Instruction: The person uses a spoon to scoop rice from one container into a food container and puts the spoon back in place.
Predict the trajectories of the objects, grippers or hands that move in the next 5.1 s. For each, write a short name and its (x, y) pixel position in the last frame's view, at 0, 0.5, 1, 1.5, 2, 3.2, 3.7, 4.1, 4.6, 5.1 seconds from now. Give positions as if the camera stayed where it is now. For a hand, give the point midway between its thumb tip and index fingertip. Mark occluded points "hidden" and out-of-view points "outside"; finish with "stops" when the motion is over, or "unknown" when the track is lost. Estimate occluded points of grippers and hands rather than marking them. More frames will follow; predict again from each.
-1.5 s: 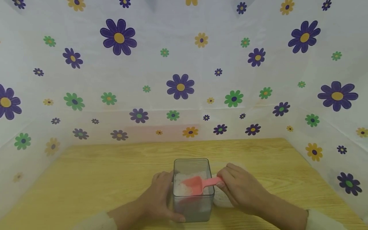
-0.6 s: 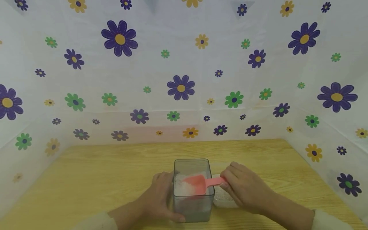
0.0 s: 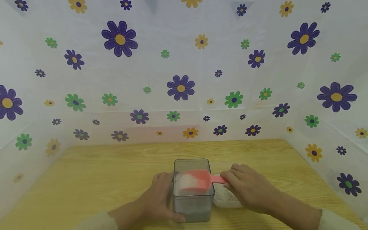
pink plastic scoop: (204, 180) (207, 179) (224, 167) (244, 168) (248, 180) (239, 160) (208, 163) (192, 169) hidden hidden
right hand: (214, 177) (217, 175) (233, 166) (252, 167) (254, 174) (250, 156) (219, 157) (198, 164) (189, 169) (191, 164)

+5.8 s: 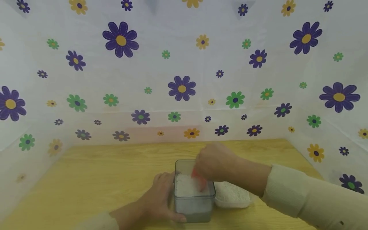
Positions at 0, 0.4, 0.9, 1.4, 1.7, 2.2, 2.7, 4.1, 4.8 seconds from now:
pink plastic scoop: (199, 179) (201, 177) (202, 177) (200, 178) (199, 178) (196, 176) (194, 174) stops
right hand: (198, 169) (202, 164) stops

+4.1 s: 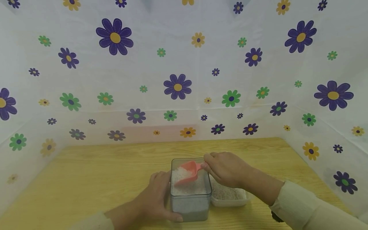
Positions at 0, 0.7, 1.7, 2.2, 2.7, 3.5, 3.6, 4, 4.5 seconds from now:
pink plastic scoop: (190, 171) (190, 171) (194, 174) (200, 169) (210, 158) (238, 159) (239, 161) (244, 169) (242, 170)
right hand: (199, 164) (199, 164) (205, 169) (210, 165) (221, 157) (245, 159) (247, 161) (250, 167) (247, 168)

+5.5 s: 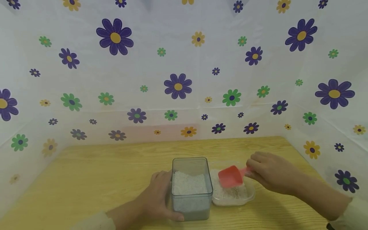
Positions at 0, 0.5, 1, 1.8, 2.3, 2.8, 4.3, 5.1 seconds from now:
pink plastic scoop: (235, 176) (225, 151) (206, 170) (192, 184) (187, 185) (188, 185) (190, 182) (192, 180)
right hand: (237, 170) (232, 152) (212, 162) (193, 176) (189, 180) (189, 181) (190, 177) (192, 174)

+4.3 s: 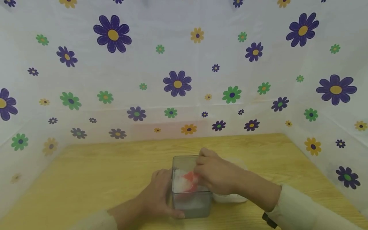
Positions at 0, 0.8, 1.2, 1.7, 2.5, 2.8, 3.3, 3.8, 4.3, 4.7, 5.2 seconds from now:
pink plastic scoop: (190, 180) (192, 178) (192, 176) (196, 172) (211, 157) (223, 152) (245, 157) (255, 165) (257, 166) (256, 167) (257, 173)
right hand: (190, 175) (192, 172) (194, 170) (198, 167) (214, 154) (226, 151) (245, 156) (251, 163) (253, 165) (253, 165) (254, 169)

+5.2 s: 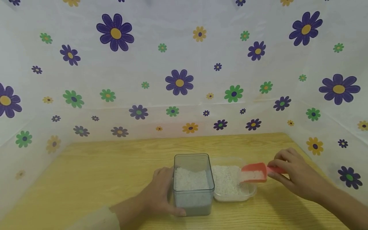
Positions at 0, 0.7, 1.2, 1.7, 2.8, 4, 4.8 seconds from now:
pink plastic scoop: (259, 172) (255, 167) (226, 152) (202, 165) (194, 177) (190, 177) (191, 176)
right hand: (256, 168) (252, 163) (229, 152) (202, 162) (194, 164) (188, 168) (190, 168)

